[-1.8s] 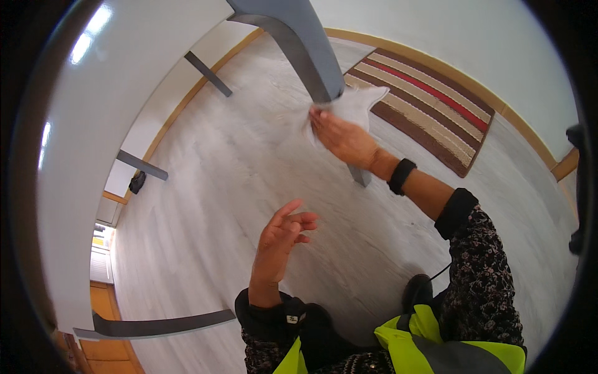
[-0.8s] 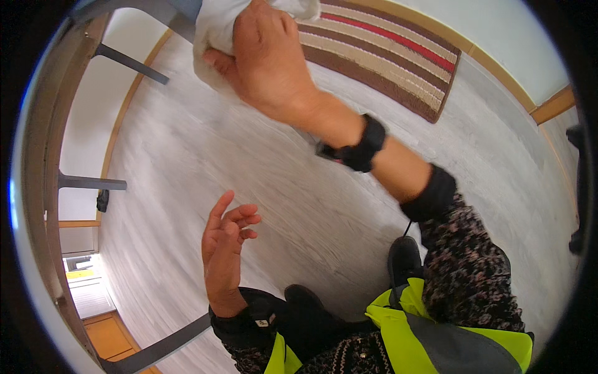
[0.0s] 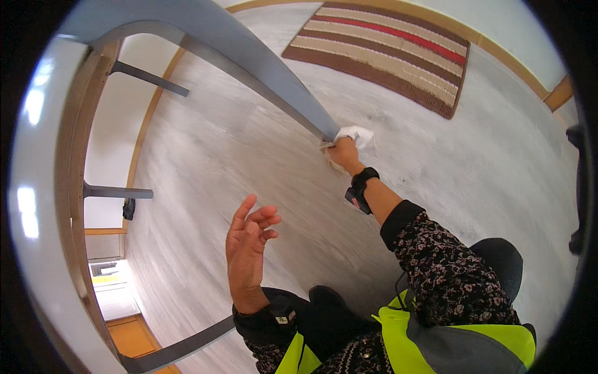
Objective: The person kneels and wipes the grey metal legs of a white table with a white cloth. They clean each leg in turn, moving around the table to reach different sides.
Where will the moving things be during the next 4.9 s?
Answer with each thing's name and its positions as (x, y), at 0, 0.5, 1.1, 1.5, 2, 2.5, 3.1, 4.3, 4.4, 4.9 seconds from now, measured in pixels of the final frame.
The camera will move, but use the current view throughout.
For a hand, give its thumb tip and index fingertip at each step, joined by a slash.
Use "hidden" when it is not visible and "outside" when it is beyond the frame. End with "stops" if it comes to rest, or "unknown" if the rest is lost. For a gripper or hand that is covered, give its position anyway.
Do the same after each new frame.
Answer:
white cloth: (351, 140) (322, 91) outside (303, 81) (339, 125) (278, 54) (289, 80) (144, 51) (144, 51) (261, 116)
left hand: (253, 224)/(252, 198) (256, 218)/(256, 196) (263, 213)/(266, 193) (268, 202)/(270, 184) (252, 208)/(254, 188) (237, 215)/(242, 192) (252, 214)/(255, 192) (233, 224)/(238, 198) (236, 222)/(240, 197) (248, 216)/(247, 195)
right hand: (325, 149)/(337, 146) (297, 117)/(321, 108) (169, 49)/outside (269, 107)/(308, 79) (324, 142)/(338, 124) (267, 49)/(269, 58) (279, 53)/(279, 76) (135, 73)/(154, 77) (138, 70)/(158, 68) (272, 127)/(267, 104)

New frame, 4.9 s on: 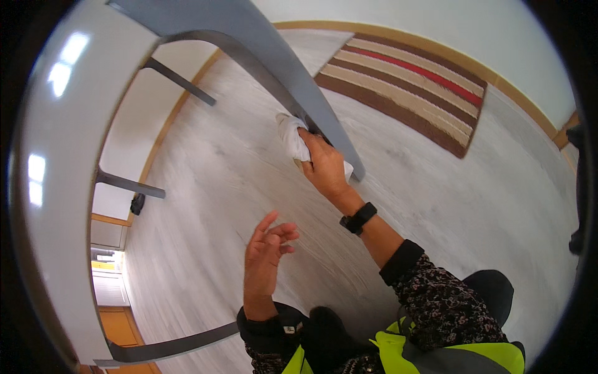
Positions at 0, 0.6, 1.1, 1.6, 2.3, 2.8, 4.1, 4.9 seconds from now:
white cloth: (297, 142) (264, 128) (344, 199) (373, 167) (273, 8) (330, 90) (132, 33) (248, 41)
left hand: (276, 234)/(275, 214) (280, 228)/(279, 208) (278, 228)/(277, 208) (262, 236)/(264, 213) (267, 231)/(268, 210) (271, 229)/(273, 208) (269, 228)/(275, 207) (277, 223)/(281, 204)
right hand: (305, 153)/(304, 131) (274, 145)/(277, 144) (357, 181)/(353, 181) (364, 169)/(371, 160) (230, 56)/(255, 15) (328, 105)/(331, 98) (115, 110)/(88, 108) (227, 69)/(200, 54)

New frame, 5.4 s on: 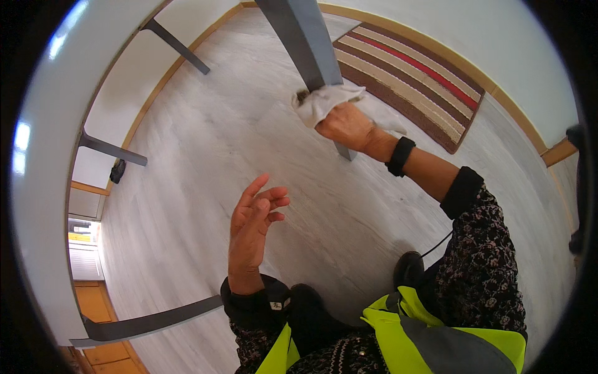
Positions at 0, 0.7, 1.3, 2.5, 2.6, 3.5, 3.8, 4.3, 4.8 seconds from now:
white cloth: (325, 103) (383, 160) (342, 183) (354, 115) (350, 91) (352, 124) (353, 127) outside (332, 73)
right hand: (330, 126)/(314, 118) (381, 164)/(377, 160) (342, 161)/(349, 165) (350, 81)/(345, 84) (349, 59)/(342, 59) (357, 108)/(354, 115) (351, 91)/(351, 103) outside (328, 35)/(337, 30)

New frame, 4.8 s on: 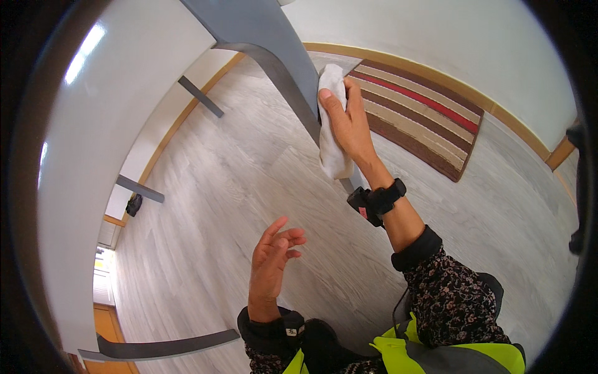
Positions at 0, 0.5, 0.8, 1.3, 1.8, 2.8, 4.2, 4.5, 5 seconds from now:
white cloth: (331, 126) (320, 100) (340, 132) (359, 189) (339, 138) (353, 116) (304, 23) (344, 114) (371, 189)
left hand: (284, 238)/(286, 219) (285, 242)/(287, 222) (289, 239)/(290, 221) (286, 241)/(287, 221) (287, 242)/(288, 222) (311, 226)/(309, 212) (300, 237)/(298, 220) (307, 233)/(302, 217) (309, 231)/(306, 215)
right hand: (324, 91)/(333, 82) (299, 35)/(295, 47) (323, 82)/(312, 86) (359, 156)/(352, 161) (344, 95)/(334, 106) (357, 126)/(351, 131) (308, 35)/(307, 40) (345, 126)/(346, 122) (360, 187)/(360, 189)

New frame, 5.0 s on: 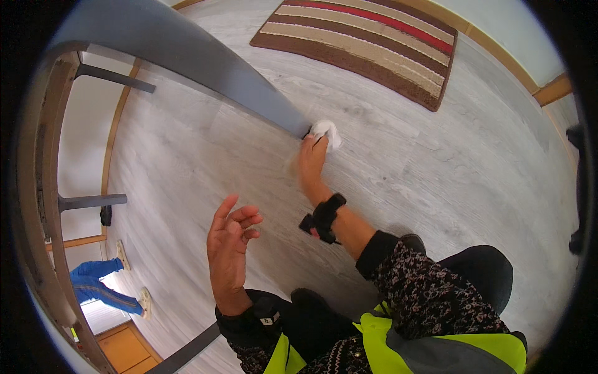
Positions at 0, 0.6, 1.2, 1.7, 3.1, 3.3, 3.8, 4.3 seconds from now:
white cloth: (324, 134) (214, 205) (231, 245) hidden (93, 95) (110, 77) (293, 95) (216, 105)
left hand: (234, 223)/(234, 197) (208, 230)/(214, 205) (179, 245)/(180, 224) (203, 241)/(201, 220) (207, 237)/(208, 216) stops
right hand: (309, 134)/(311, 136) (221, 200)/(208, 180) (243, 231)/(242, 228) unknown

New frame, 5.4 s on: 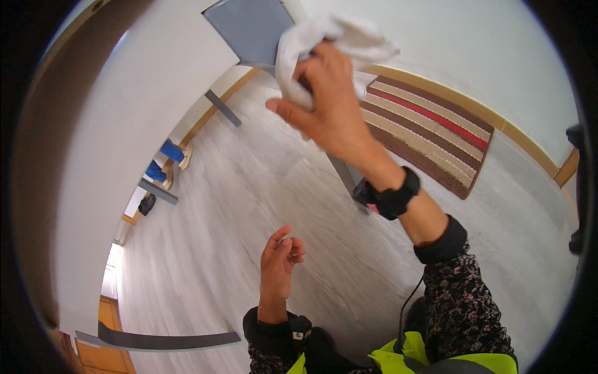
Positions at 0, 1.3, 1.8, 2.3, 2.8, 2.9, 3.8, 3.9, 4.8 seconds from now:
white cloth: (318, 49) (333, 80) (314, 67) (297, 33) (316, 32) (326, 36) (356, 153) (361, 169) (352, 167)
right hand: (289, 100)/(302, 79) (328, 90)/(331, 71) (322, 57)/(314, 56) outside outside outside (356, 142)/(351, 144) (360, 157)/(360, 162) (324, 186)/(330, 168)

